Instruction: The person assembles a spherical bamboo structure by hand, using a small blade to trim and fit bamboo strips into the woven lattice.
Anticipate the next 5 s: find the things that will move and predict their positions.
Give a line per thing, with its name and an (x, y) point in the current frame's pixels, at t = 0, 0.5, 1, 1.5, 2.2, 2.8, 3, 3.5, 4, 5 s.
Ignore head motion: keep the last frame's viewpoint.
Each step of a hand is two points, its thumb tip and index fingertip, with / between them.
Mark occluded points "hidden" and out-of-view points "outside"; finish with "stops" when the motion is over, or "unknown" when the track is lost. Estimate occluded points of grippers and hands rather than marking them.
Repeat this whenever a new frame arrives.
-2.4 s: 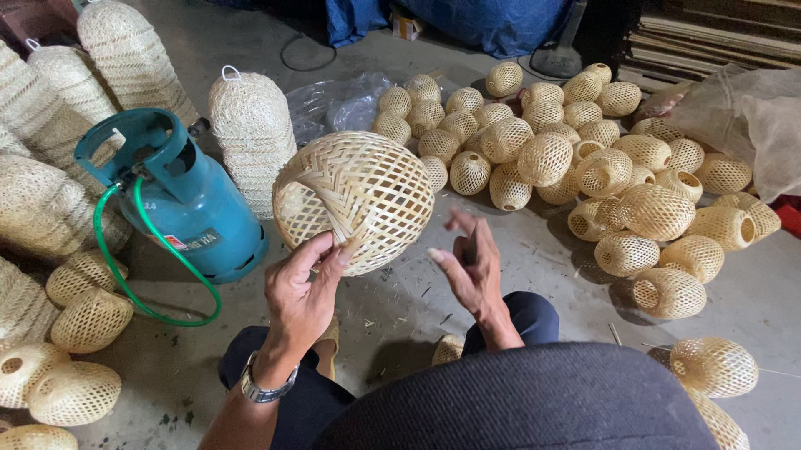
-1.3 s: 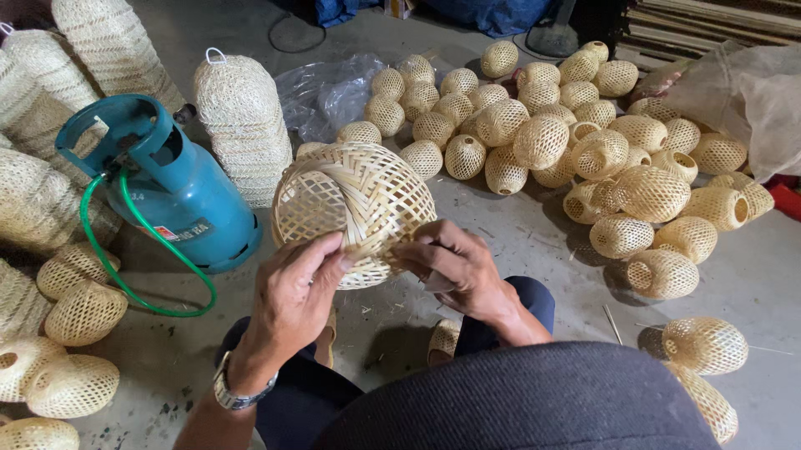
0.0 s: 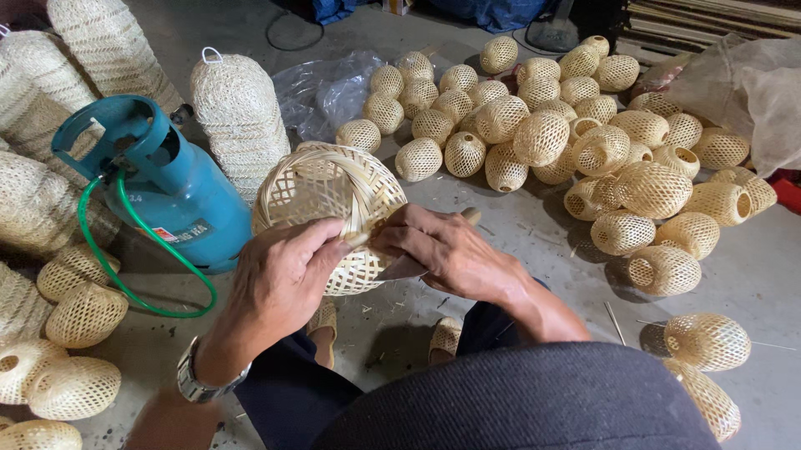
large woven bamboo sphere: (330, 215) (321, 211) (329, 187) (331, 183) (333, 196) (319, 218) (316, 216) (314, 215) (315, 218) (319, 219)
small knife with wooden handle: (423, 252) (415, 248) (408, 255) (415, 252) (415, 259) (411, 268) (424, 266) (419, 269) (419, 259) (411, 262)
left hand: (346, 245)/(343, 227) (337, 236)/(332, 221) (333, 235)/(330, 218) (326, 233)/(319, 216) (326, 260)/(318, 233) (321, 270)/(306, 234) (328, 277)/(314, 247) (340, 287)/(316, 249) (338, 290)/(314, 244) (331, 287)/(313, 252)
right hand: (397, 265)/(379, 239) (398, 257)/(375, 229) (376, 265)/(373, 228) (415, 260)/(411, 203) (378, 264)/(390, 209) (391, 277)/(389, 230) (384, 270)/(377, 237) (380, 269)/(368, 254) (373, 264)/(372, 254) (379, 271)/(368, 241)

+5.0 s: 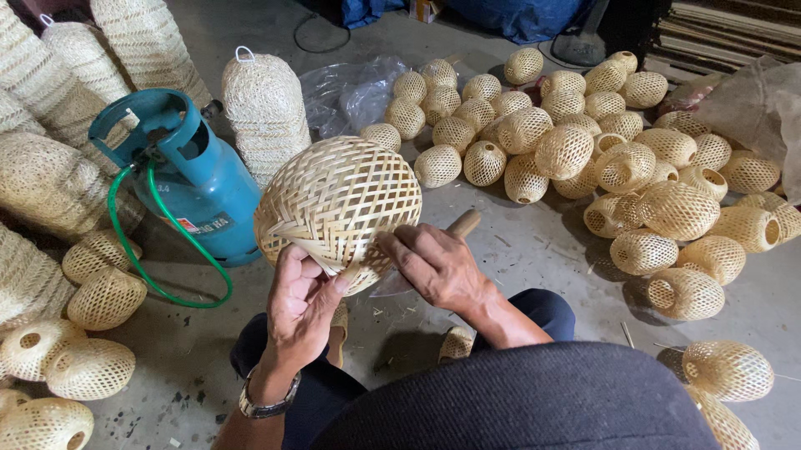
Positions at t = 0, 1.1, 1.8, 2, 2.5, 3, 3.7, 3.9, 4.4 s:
large woven bamboo sphere: (338, 211) (336, 208) (333, 204) (332, 206) (331, 209) (316, 197) (340, 210) stops
left hand: (345, 277)/(330, 243) (333, 269)/(324, 230) (338, 271)/(326, 230) (339, 270)/(326, 230) (332, 269)/(324, 226) (339, 274)/(329, 235) (338, 269)/(331, 228) (338, 267)/(331, 225) (343, 267)/(337, 230)
right hand: (391, 265)/(383, 234) (400, 272)/(381, 236) (394, 261)/(383, 234) (392, 262)/(382, 234) (392, 267)/(383, 231) (390, 269)/(385, 235) (392, 275)/(387, 243) (394, 282)/(385, 247) (393, 276)/(370, 252)

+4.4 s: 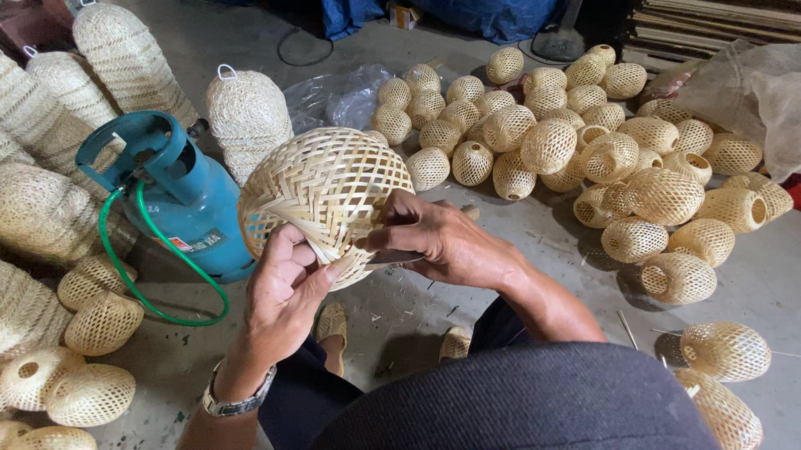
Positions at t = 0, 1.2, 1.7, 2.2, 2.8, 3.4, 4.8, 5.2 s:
large woven bamboo sphere: (327, 205) (321, 205) (324, 209) (328, 210) (323, 216) (337, 219) (332, 212) (325, 209)
left hand: (336, 265)/(329, 229) (336, 269)/(328, 232) (339, 268)/(327, 231) (336, 261)/(326, 224) (330, 242)/(328, 212) (331, 240)/(335, 207) stops
right hand: (387, 272)/(362, 249) (375, 272)/(357, 252) (376, 271)/(358, 249) (379, 270)/(362, 247) (389, 247)/(380, 235) (389, 251)/(368, 232) (385, 269)/(362, 251) (373, 272)/(358, 255)

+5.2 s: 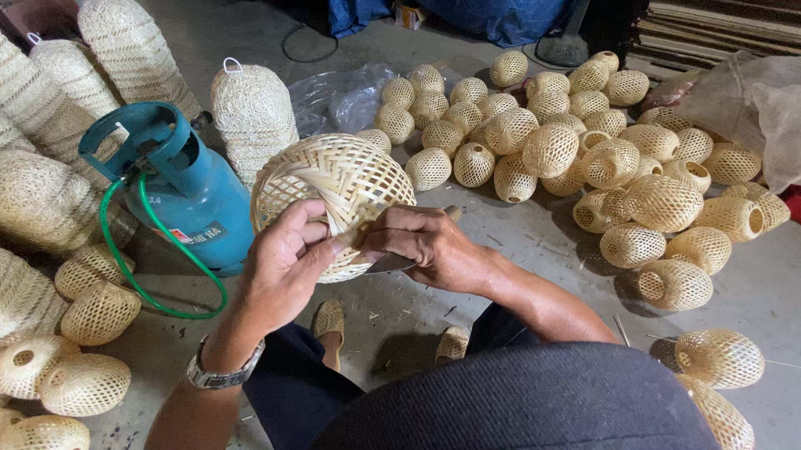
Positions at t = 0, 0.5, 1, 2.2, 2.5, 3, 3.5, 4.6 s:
large woven bamboo sphere: (333, 206) (334, 211) (356, 209) (331, 172) (341, 177) (340, 181) (357, 205) (335, 196)
small knife with wooden handle: (413, 247) (411, 239) (448, 254) (416, 306) (414, 306) (447, 272) (450, 237) (421, 268)
left hand: (339, 242)/(343, 210) (334, 226)/(338, 199) (337, 249)/(328, 205) (356, 268)/(313, 221) (358, 270)/(316, 218) (347, 265)/(309, 213) (346, 272)/(325, 221) (341, 278)/(322, 239)
right hand: (378, 271)/(364, 253) (387, 253)/(371, 232) (419, 233)/(437, 188) (387, 324)/(375, 248) (389, 330)/(372, 250) (419, 261)/(412, 228) (429, 227)/(428, 176) (375, 281)/(386, 247)

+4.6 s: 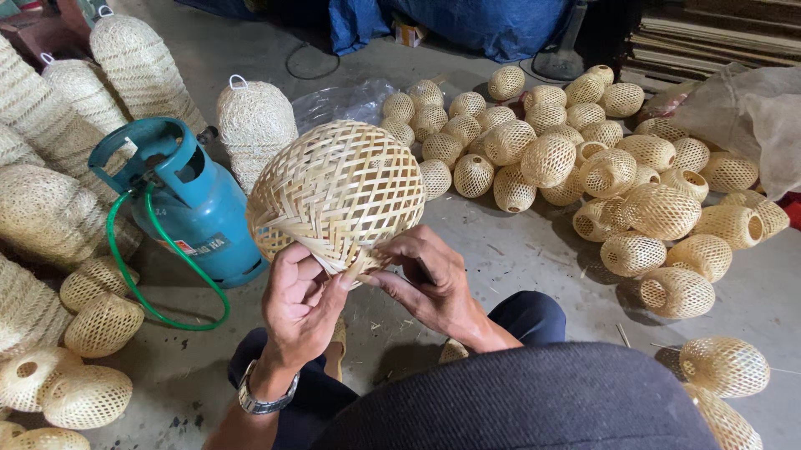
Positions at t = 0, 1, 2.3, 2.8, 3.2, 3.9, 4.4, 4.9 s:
large woven bamboo sphere: (335, 200) (337, 206) (339, 214) (344, 219) (348, 220) (350, 223) (369, 234) (365, 225)
small knife with wooden handle: (419, 269) (418, 263) (448, 249) (428, 250) (437, 252) (448, 242) (452, 263) (465, 257)
left hand: (342, 279)/(323, 242) (329, 267)/(310, 235) (311, 256)/(298, 215) (317, 262)/(313, 220) (332, 270)/(327, 230) (331, 268)/(325, 229) (321, 237)/(333, 238) (345, 242)/(347, 225)
right hand: (375, 282)/(385, 248) (373, 277)/(388, 243) (413, 249)/(418, 228) (396, 271)/(386, 242) (401, 273)/(400, 245) (408, 243)/(418, 220) (442, 229)/(427, 226) (470, 216)/(457, 188)

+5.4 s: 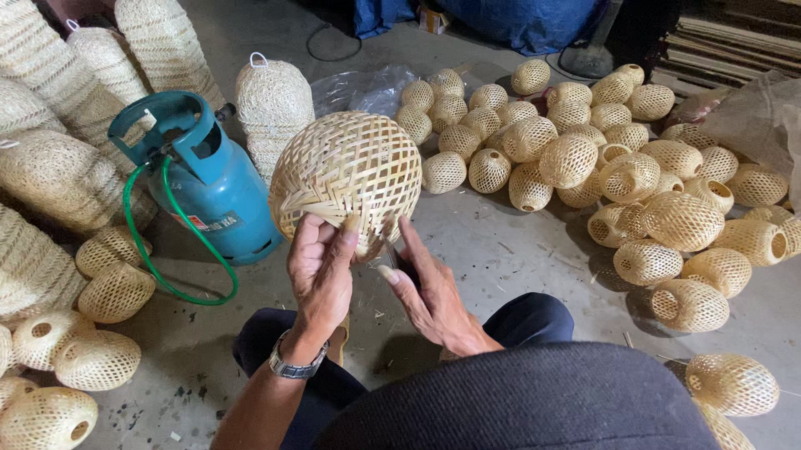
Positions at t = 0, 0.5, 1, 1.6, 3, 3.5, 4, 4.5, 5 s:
large woven bamboo sphere: (347, 184) (385, 215) (383, 203) (386, 194) (358, 206) (361, 210) (369, 207) (383, 207) (383, 202)
small knife with wooden handle: (403, 265) (472, 250) (465, 249) (455, 250) (443, 269) (429, 265) (441, 252) (469, 257) (467, 258)
left hand: (349, 231)/(348, 212) (349, 236)/(346, 208) (375, 255)/(368, 216) (345, 241)/(348, 217) (364, 259)/(371, 241) (360, 248)/(367, 236) (343, 239)/(353, 219) (365, 263)/(357, 220) (364, 263)/(348, 214)
right hand: (387, 274)/(405, 219) (451, 219)/(451, 193) (466, 240)/(453, 183) (438, 246)/(457, 172) (397, 291)/(394, 260) (394, 278)/(386, 246) (398, 263)/(405, 226) (441, 242)/(460, 193) (441, 246)/(465, 192)

